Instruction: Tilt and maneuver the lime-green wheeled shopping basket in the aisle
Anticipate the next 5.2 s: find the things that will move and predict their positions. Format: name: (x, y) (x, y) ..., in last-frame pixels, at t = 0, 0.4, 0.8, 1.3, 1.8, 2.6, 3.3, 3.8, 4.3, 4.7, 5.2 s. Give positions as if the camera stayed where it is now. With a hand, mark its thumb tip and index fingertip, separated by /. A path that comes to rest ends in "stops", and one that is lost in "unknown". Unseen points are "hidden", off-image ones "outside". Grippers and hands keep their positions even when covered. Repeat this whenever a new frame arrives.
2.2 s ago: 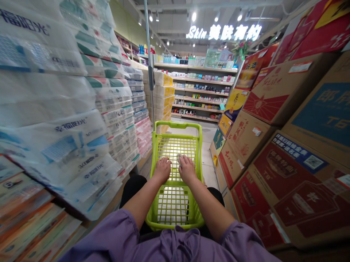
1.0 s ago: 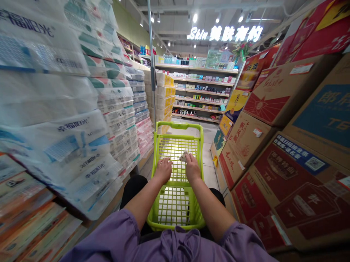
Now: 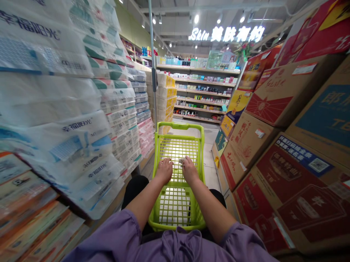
small grayish cleaning cloth: (182, 162) (185, 160) (188, 160) (180, 163) (177, 164) (176, 164) (185, 160) (181, 147) (180, 149) (178, 156) (175, 160)
right hand: (184, 166)/(180, 162) (188, 168)/(180, 161) (190, 168)/(183, 160) (182, 169)/(176, 165) (181, 169)/(174, 167) (181, 169)/(174, 166) (186, 165)/(183, 159) (183, 153)/(179, 145) (184, 157)/(176, 151) (181, 162)/(173, 157) (179, 164)/(172, 160)

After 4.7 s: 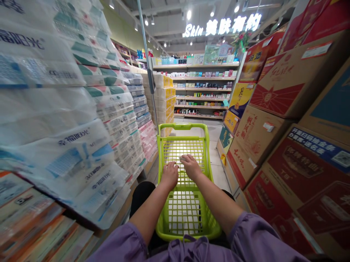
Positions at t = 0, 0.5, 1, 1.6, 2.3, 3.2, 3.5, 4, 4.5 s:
small grayish cleaning cloth: (183, 159) (180, 163) (185, 165) (184, 167) (182, 170) (189, 165) (184, 168) (191, 163) (184, 167)
right hand: (186, 164)/(178, 160) (185, 167)/(177, 163) (190, 170)/(183, 166) (188, 171)/(181, 168) (185, 173)/(179, 172) (191, 170)/(185, 168) (186, 172)/(181, 172) (193, 170)/(186, 163) (189, 172)/(181, 169)

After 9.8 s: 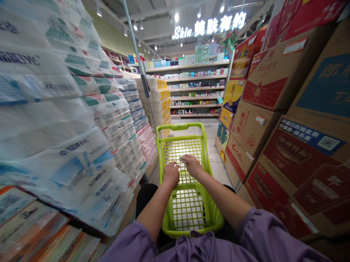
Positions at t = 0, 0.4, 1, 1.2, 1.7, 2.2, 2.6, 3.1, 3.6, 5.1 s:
small grayish cleaning cloth: (183, 159) (185, 155) (189, 151) (184, 158) (175, 163) (180, 163) (180, 163) (179, 161) (175, 157) (173, 159)
left hand: (177, 171)/(179, 167) (176, 169)/(178, 167) (176, 170)/(178, 168) (176, 170)/(178, 167) (180, 168)/(176, 166) (179, 166)/(176, 167) (179, 167)/(176, 167) (182, 168)/(187, 160) (179, 162)/(183, 154) (176, 165)/(182, 157)

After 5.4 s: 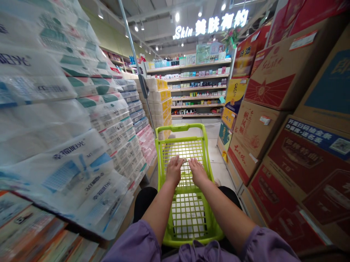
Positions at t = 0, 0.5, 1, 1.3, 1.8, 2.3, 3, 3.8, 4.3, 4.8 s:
lime-green wheeled shopping basket: (185, 183) (186, 183) (186, 183) (186, 184) (185, 184) (186, 184) (188, 177) (190, 175) (184, 173) (184, 174)
small grayish cleaning cloth: (177, 161) (174, 163) (179, 163) (179, 164) (174, 161) (179, 164) (181, 159) (186, 160) (177, 158) (178, 160)
left hand: (177, 168)/(183, 160) (178, 169)/(182, 160) (178, 169)/(185, 162) (177, 170)/(185, 162) (176, 168)/(182, 159) (176, 169)/(183, 161) (180, 163)/(186, 157) (187, 164)/(192, 158) (179, 164)/(183, 155) (179, 164)/(182, 156)
right hand: (199, 175)/(188, 160) (197, 174)/(188, 161) (198, 175)/(187, 161) (198, 175)/(188, 161) (199, 176)/(188, 161) (198, 176)/(187, 161) (199, 173)/(192, 156) (202, 172)/(195, 156) (197, 172)/(190, 156) (197, 173)/(190, 157)

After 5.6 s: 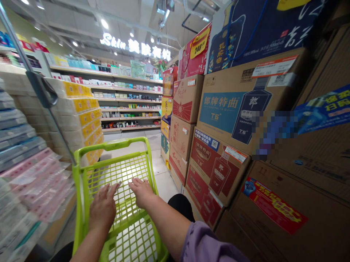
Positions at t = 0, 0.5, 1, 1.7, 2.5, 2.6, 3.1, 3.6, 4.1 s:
lime-green wheeled shopping basket: (119, 210) (114, 212) (111, 212) (113, 211) (122, 221) stops
small grayish cleaning cloth: (110, 190) (115, 194) (108, 195) (108, 192) (107, 198) (114, 199) (112, 198) (101, 200) (109, 198)
left hand: (111, 197)/(117, 185) (111, 201)/(119, 189) (112, 199)/(118, 188) (103, 203)/(114, 189) (104, 210)/(117, 191) (110, 208)/(123, 191) (110, 207)/(121, 191) (110, 203)/(114, 191) (112, 206)/(115, 195)
right hand: (137, 201)/(128, 183) (134, 202)/(123, 184) (134, 201)/(124, 184) (134, 202)/(123, 185) (141, 200)/(124, 188) (141, 200)/(124, 188) (141, 200)/(124, 188) (141, 201)/(121, 193) (141, 201)/(122, 193)

